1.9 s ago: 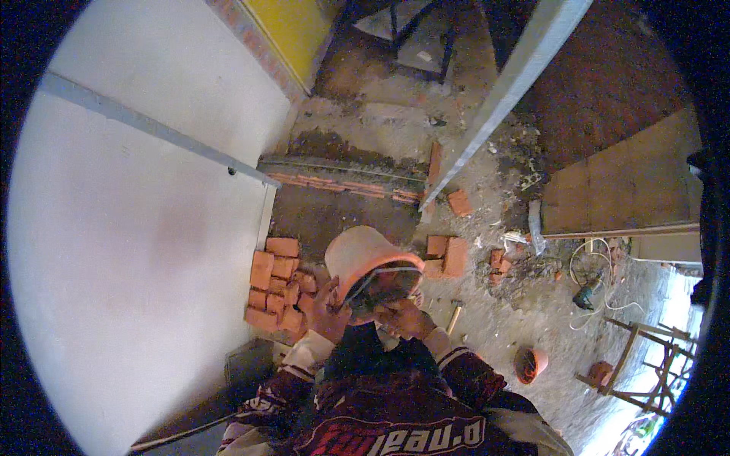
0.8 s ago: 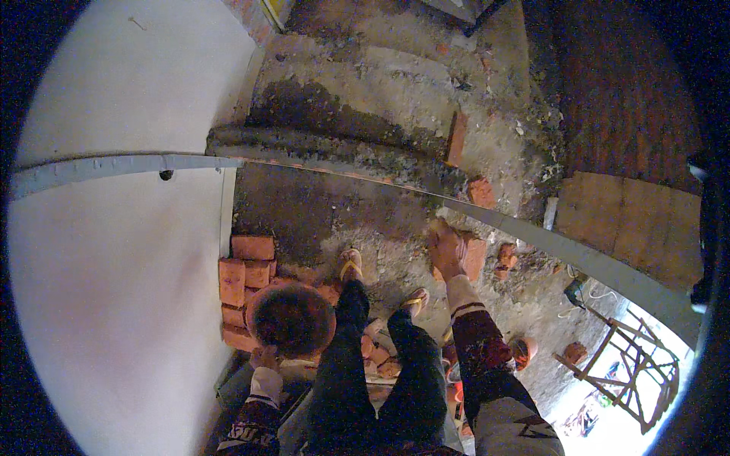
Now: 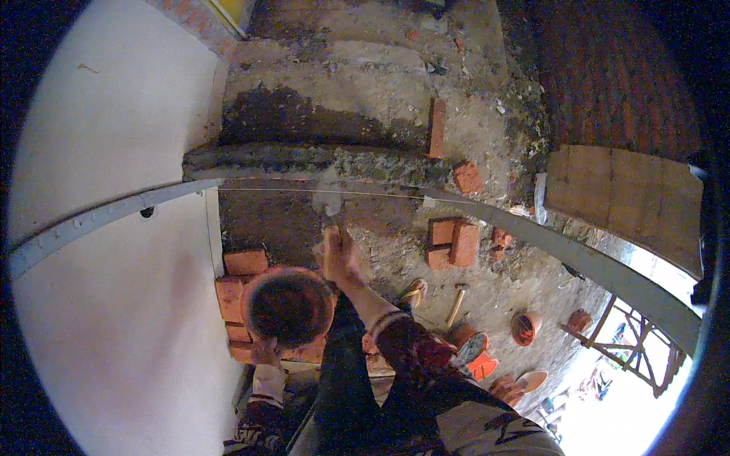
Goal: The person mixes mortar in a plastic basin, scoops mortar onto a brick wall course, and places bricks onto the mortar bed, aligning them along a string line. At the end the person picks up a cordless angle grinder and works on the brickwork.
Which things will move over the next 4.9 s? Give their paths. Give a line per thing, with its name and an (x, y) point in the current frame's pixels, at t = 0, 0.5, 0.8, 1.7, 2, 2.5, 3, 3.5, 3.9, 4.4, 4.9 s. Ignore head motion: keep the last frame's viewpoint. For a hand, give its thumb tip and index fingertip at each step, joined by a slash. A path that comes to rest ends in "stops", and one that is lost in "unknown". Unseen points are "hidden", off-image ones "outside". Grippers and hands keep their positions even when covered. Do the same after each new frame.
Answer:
orange plastic bucket, nearly empty: (289, 307) (307, 296) (307, 288) (338, 252) (347, 270) (385, 303) (293, 276) (269, 320) (269, 312) (266, 316) (264, 300)
wooden-handled trowel: (330, 211) (421, 198) (373, 206) (365, 293) (405, 306) (408, 370) (430, 312) (428, 204) (434, 189) (324, 172) (437, 188)
left hand: (274, 340)/(266, 334) (289, 331)/(283, 329) (290, 323)/(284, 324) (291, 305)/(284, 305) (338, 342)/(323, 343) (394, 394)/(377, 403) (304, 338)/(289, 331) (259, 351)/(241, 343) (255, 351)/(234, 339) (263, 358)/(251, 346) (257, 344)/(241, 329)
right hand: (327, 236)/(330, 232) (417, 221)/(422, 208) (374, 229)/(374, 213) (367, 315)/(366, 297) (407, 334)/(405, 325) (414, 380)/(408, 367) (432, 323)/(423, 312) (410, 226)/(429, 210) (425, 200)/(434, 191) (321, 194)/(325, 181) (413, 213)/(418, 202)

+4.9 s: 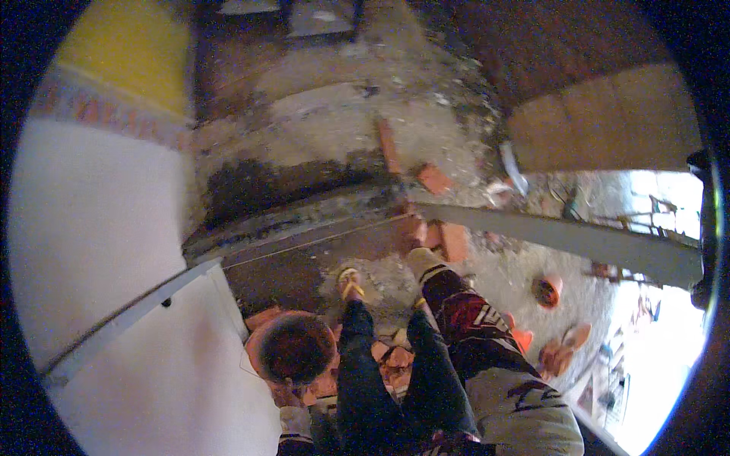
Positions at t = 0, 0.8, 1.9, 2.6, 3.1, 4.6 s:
orange plastic bucket, nearly empty: (292, 348) (330, 271) (537, 275) stops
wooden-handled trowel: (404, 201) (468, 360) (468, 361) (485, 375) (474, 306) (330, 302)
orange plastic bucket of mortar: hidden (467, 350) (467, 350) (469, 350) (459, 311) (301, 286)
left hand: (295, 386)/(277, 377) (323, 309)/(317, 289) (425, 324)/(419, 317) (336, 372)/(316, 355) (353, 361)/(333, 352) (393, 356)/(372, 350)
right hand: (390, 231)/(392, 220) (456, 361)/(458, 364) (473, 353)/(468, 353) (473, 369)/(470, 368) (454, 324)/(451, 322) (344, 310)/(332, 298)

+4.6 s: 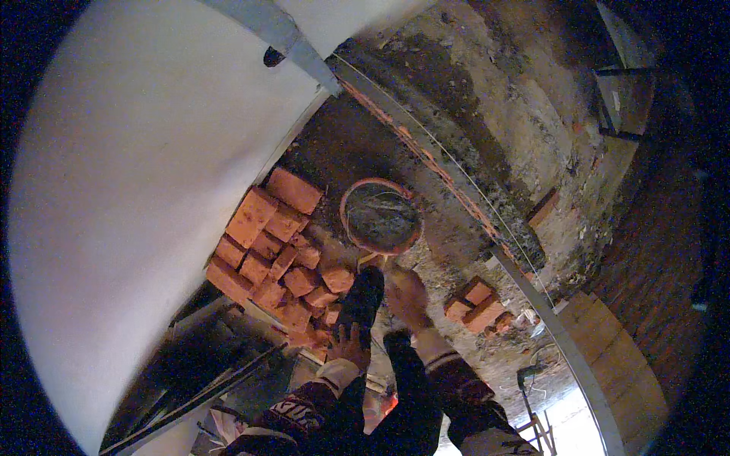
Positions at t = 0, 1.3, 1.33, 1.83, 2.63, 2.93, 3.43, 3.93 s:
wooden-handled trowel: (388, 262) (389, 236) (389, 234) (400, 264) (500, 295) (508, 278) (523, 273) (504, 232)
left hand: (366, 349)/(353, 324) (367, 361)/(349, 335) (367, 361)/(349, 335) (353, 351)/(339, 324) (343, 345)/(329, 314) stops
right hand: (391, 282)/(395, 261) (391, 258)/(395, 248) (390, 259)/(394, 249) (413, 292)/(416, 294) (486, 313)/(501, 305) (494, 296)/(509, 285) (506, 284)/(522, 277) (483, 266)/(495, 257)

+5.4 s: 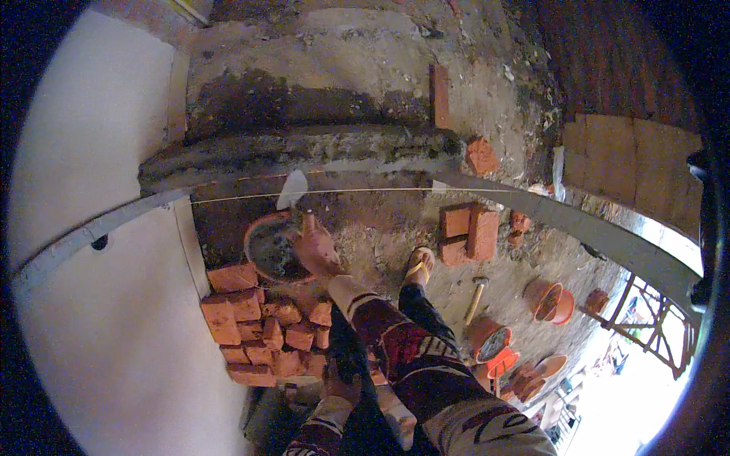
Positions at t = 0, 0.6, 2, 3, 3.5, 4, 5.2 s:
wooden-handled trowel: (297, 199) (341, 269) (297, 266) stops
red half brick: (321, 312) (321, 312) (321, 312) (172, 306) (155, 166) (158, 164) (148, 174)
left hand: (358, 379)/(328, 360) (391, 356)/(369, 342) (481, 334)/(462, 343) (454, 334)/(435, 340) (502, 231)/(459, 247) unknown
right hand: (295, 232)/(309, 215) (365, 286)/(367, 265) (381, 286)/(354, 280) (211, 294)/(171, 218) (173, 162)/(147, 146) (179, 172)/(157, 148) (171, 160)/(140, 153)

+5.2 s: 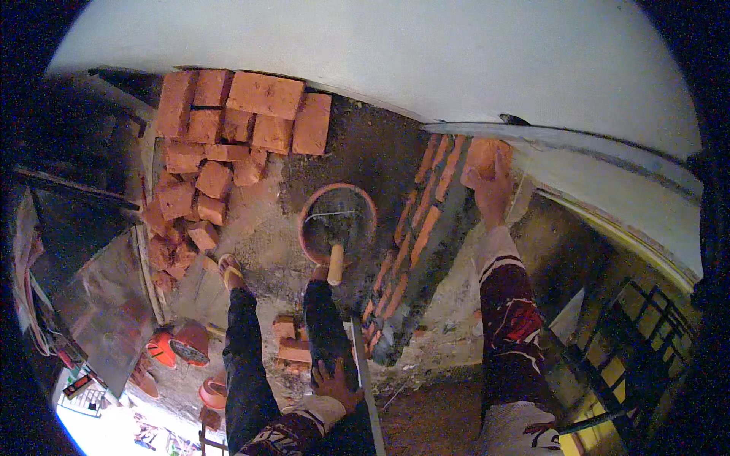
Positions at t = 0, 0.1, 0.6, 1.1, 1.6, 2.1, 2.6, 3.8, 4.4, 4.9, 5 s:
red half brick: (487, 161) (487, 160) (489, 157) (490, 161) (487, 160) (487, 160) (487, 157) (486, 160) (470, 157) stops
left hand: (366, 393)/(339, 360) (367, 391)/(339, 357) (366, 393)/(337, 360) (361, 395)/(334, 363) (361, 391)/(338, 359) (348, 393)/(328, 361) (347, 395)/(323, 362) (353, 393)/(328, 360) (357, 392)/(338, 365) (266, 379)/(244, 361) (265, 377)/(241, 360)
right hand: (474, 168)/(502, 145) (472, 169)/(498, 145) (474, 166)/(497, 147) (472, 173)/(504, 156) (542, 189)/(550, 184) (431, 183)/(452, 176) (464, 149)/(502, 143) (464, 160)/(503, 149) (341, 187)/(383, 165) (200, 228)/(191, 194) (198, 220)/(180, 189)

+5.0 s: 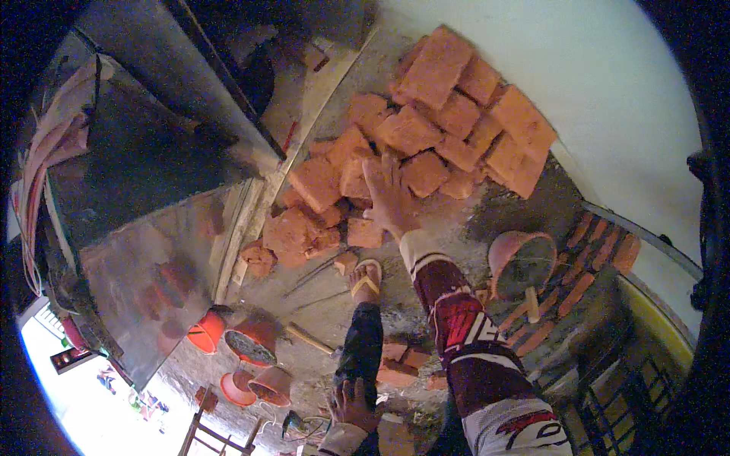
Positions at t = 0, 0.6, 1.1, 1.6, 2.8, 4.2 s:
red half brick: (360, 178) (382, 232) (432, 307) (619, 355) (584, 268) (622, 290)
left hand: (384, 401)/(355, 379) (374, 398)/(352, 376) (352, 375)/(335, 350) (423, 403)/(408, 381) (455, 434)/(448, 401) (457, 424)/(456, 400)
right hand: (368, 208)/(370, 162) (374, 242)/(374, 229) (448, 318)/(454, 292) (624, 362)/(632, 348) (598, 268)/(596, 264) (589, 313)/(596, 302)

